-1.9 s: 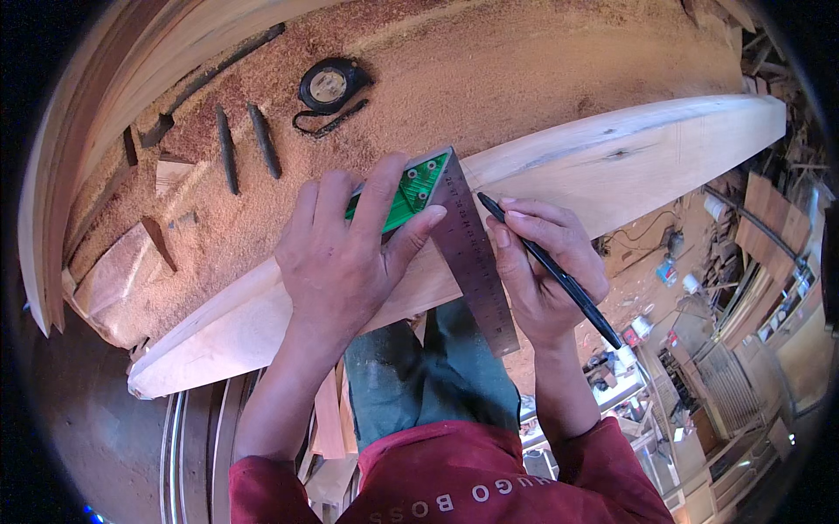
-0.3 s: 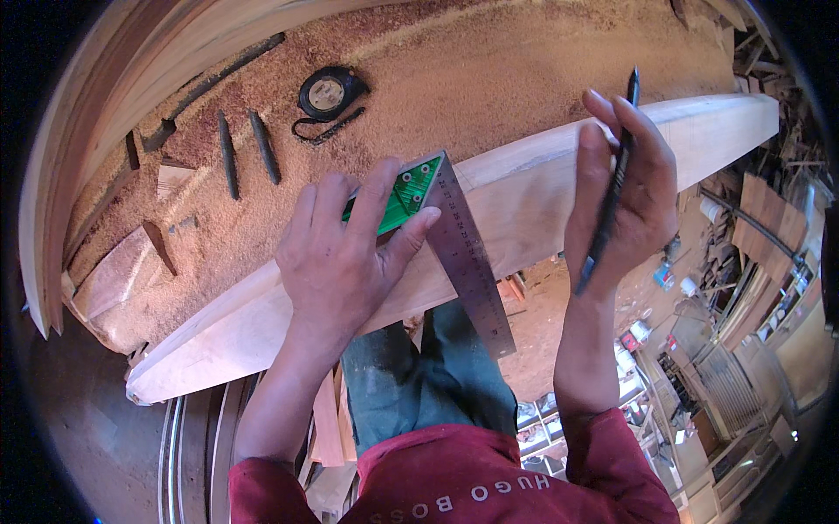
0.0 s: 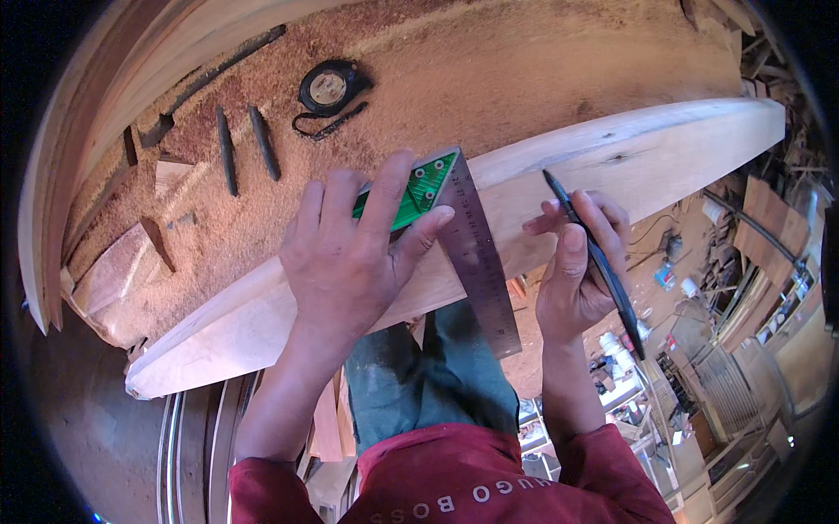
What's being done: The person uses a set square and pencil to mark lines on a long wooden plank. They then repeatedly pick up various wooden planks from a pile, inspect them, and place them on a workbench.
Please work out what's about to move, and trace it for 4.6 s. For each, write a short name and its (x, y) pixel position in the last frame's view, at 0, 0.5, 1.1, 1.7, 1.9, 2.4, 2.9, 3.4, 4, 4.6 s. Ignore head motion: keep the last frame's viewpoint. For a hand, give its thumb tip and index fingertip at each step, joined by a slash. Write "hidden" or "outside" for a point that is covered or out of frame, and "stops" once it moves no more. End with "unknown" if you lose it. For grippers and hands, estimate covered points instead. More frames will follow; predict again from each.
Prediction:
set square with green handle: (463, 220) (466, 211) (468, 211) (468, 213) (468, 214) (468, 213) (442, 298) (376, 357) (336, 378) (353, 384)
black pen: (599, 259) (562, 259) (558, 259) (555, 261) (554, 262) (572, 298) (684, 190) (653, 233) (757, 183) (268, 385)
left hand: (438, 220)/(400, 159) (443, 218)/(403, 152) (447, 220)/(409, 152) (443, 219)/(407, 153) (445, 219)/(408, 152) (444, 217)/(404, 151) (436, 307)/(417, 261) (355, 363)/(346, 374) (345, 371)/(332, 369) (359, 383)/(348, 385)
right hand: (570, 231)/(579, 193) (513, 232)/(533, 218) (510, 229)/(530, 216) (508, 231)/(525, 217) (505, 231)/(524, 219) (522, 273)/(531, 260) (653, 150)/(662, 127) (611, 213)/(624, 205) (747, 160)/(743, 150) (259, 389)/(244, 381)

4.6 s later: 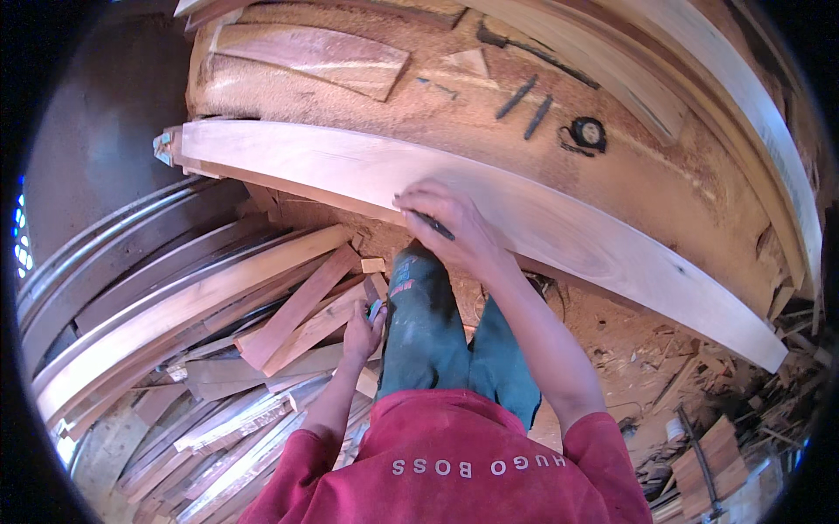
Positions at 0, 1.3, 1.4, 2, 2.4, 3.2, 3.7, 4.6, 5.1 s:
set square with green handle: (376, 309) (203, 153) (205, 139) (203, 116) (199, 121) stops
black pen: (427, 220) (216, 125) (220, 109) (224, 84) (221, 90) (213, 98) stops
left hand: (385, 312)/(368, 307) (216, 166)/(210, 157) (221, 156)/(210, 147) (215, 126)/(203, 124) (209, 131)/(191, 131) (217, 114)/(200, 111) (212, 104)/(203, 111) stops
right hand: (417, 216)/(409, 202) (209, 141)/(217, 135) (213, 124)/(220, 120) (215, 98)/(222, 98) (213, 105)/(221, 106) (207, 113)/(213, 113) stops

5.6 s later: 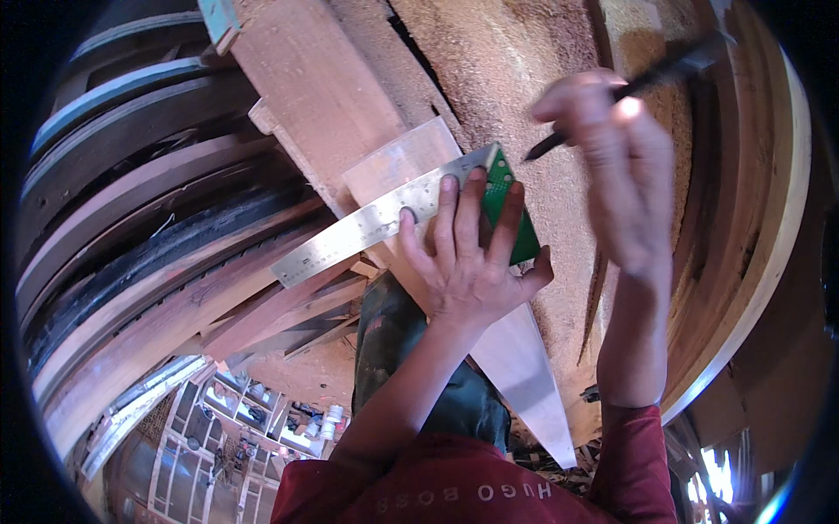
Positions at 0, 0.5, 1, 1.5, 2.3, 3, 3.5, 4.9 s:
set square with green handle: (427, 191) (368, 225) (397, 206) (366, 225) (462, 242) (485, 256) (476, 259) (447, 274)
black pen: (629, 89) (393, 172) (465, 132) (386, 173) (549, 245) (550, 265) (552, 264) (532, 237)
left hand: (553, 253)/(511, 185) (545, 262)/(508, 196) (548, 256)/(521, 198) (541, 260)/(514, 202) (548, 295)/(517, 249) (558, 311)/(531, 271) (555, 314)/(538, 272) (569, 315)/(538, 266)
right hand: (573, 102)/(536, 116) (366, 206)/(381, 187) (432, 169)/(438, 154) (367, 200)/(382, 184) (528, 268)/(523, 248) (536, 289)/(526, 271) (537, 289)/(528, 272) (490, 263)/(497, 244)

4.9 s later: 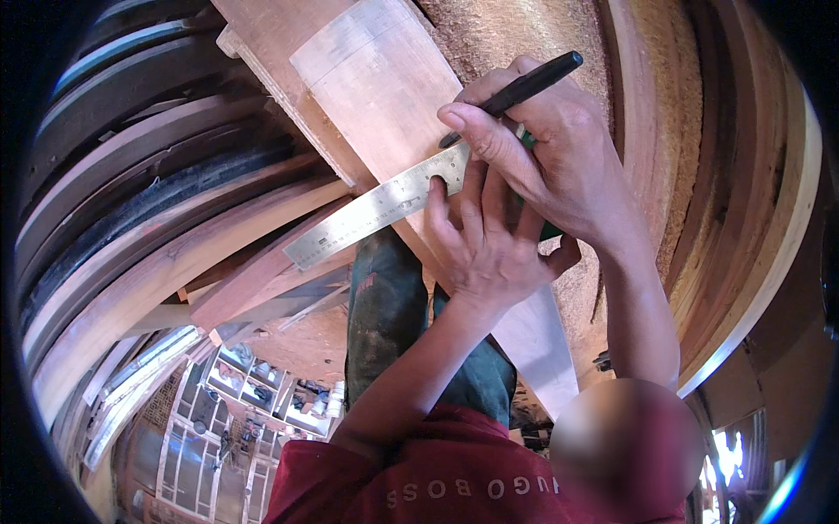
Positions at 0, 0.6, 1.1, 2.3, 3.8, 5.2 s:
set square with green handle: (422, 182) (419, 185) (453, 165) (441, 158) (407, 182) (399, 338)
black pen: (514, 94) (487, 103) (582, 126) (560, 151) (469, 84) (458, 364)
left hand: (580, 235)/(534, 165) (573, 234)/(540, 173) (563, 231)/(543, 167) (571, 230)/(533, 154) (573, 233)/(533, 158) (353, 346)/(347, 328)
right hand: (459, 125)/(470, 112) (432, 137)/(450, 122) (576, 153)/(563, 144) (532, 171)/(527, 167) (404, 130)/(458, 120) (444, 384)/(448, 355)

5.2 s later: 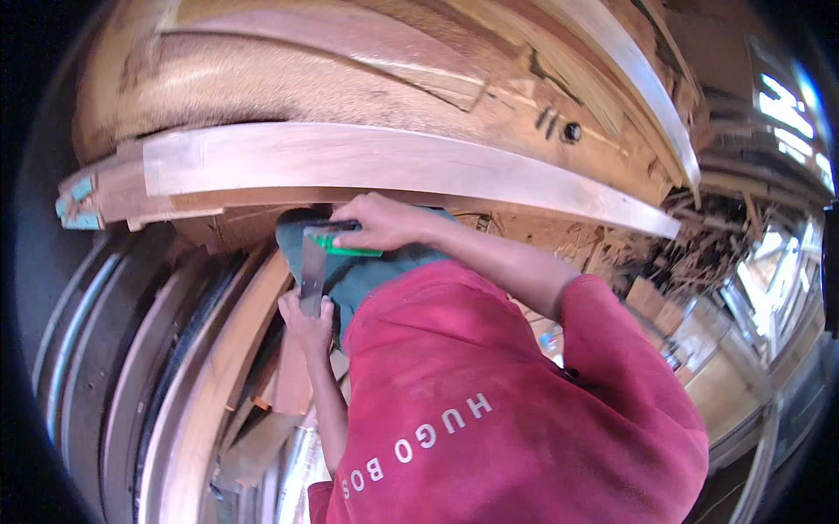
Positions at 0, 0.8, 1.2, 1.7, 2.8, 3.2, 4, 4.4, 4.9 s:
set square with green handle: (315, 255) (303, 298) (336, 233) (556, 142) (525, 109) stops
black pen: (341, 227) (486, 232) (522, 271) (571, 283) (624, 226) (628, 206) (658, 211) (692, 152) (696, 138)
long pale wooden plank with a dark knot: (472, 170) (472, 170) (472, 170) (472, 170) (578, 190) (579, 199) (622, 201) (656, 120) (653, 99)
left hand: (323, 299)/(304, 288) (308, 342)/(298, 343) (330, 292)/(323, 291) (533, 183)/(530, 171) (547, 194)/(528, 158) (546, 208)/(541, 171) (585, 206)/(601, 171) (632, 102)/(640, 69) (623, 29)/(616, 7)
right hand: (339, 245)/(336, 230) (486, 246)/(478, 243) (519, 279)/(516, 278) (570, 285)/(563, 286) (624, 231)/(622, 228) (624, 221)/(637, 200) (657, 226)/(664, 202) (690, 173)/(693, 146) (690, 141)/(695, 130)

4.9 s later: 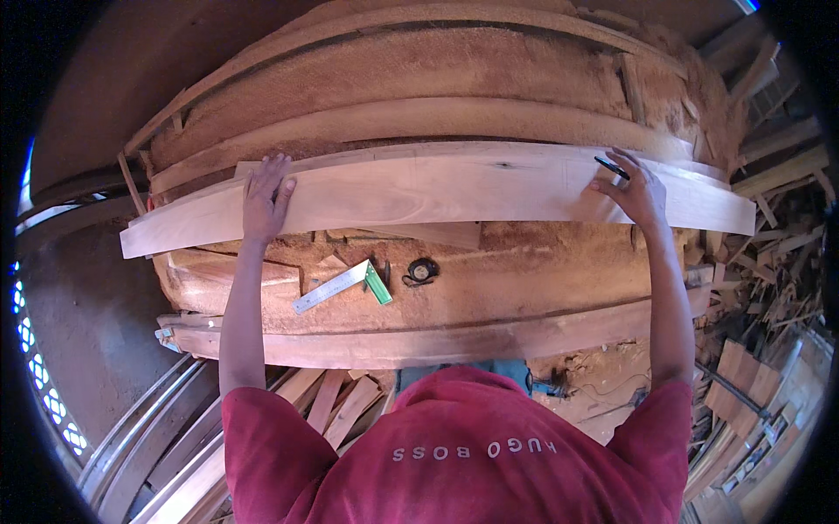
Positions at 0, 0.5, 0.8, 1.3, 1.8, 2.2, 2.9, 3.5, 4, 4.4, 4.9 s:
black pen: (612, 168) (661, 230) (639, 214) (639, 200) (600, 242) (472, 332) outside outside outside hidden hidden
long pale wooden plank with a dark knot: (446, 187) (459, 184) (456, 175) (457, 160) (168, 176) stops
left hand: (293, 183)/(287, 159) (256, 218)/(237, 226) (240, 201)/(255, 184) (231, 190)/(243, 185) (310, 300)/(296, 291) (389, 413)/(392, 409) (393, 456)/(401, 446) (399, 434)/(409, 425) (384, 438)/(392, 429) (353, 444)/(362, 435) (311, 461)/(313, 461)
right hand: (595, 186)/(612, 152) (649, 208)/(660, 218) (631, 188)/(617, 204) (634, 176)/(618, 201) (596, 228)/(587, 237) (465, 343)/(472, 334) outside outside outside outside (216, 515)/(214, 509)

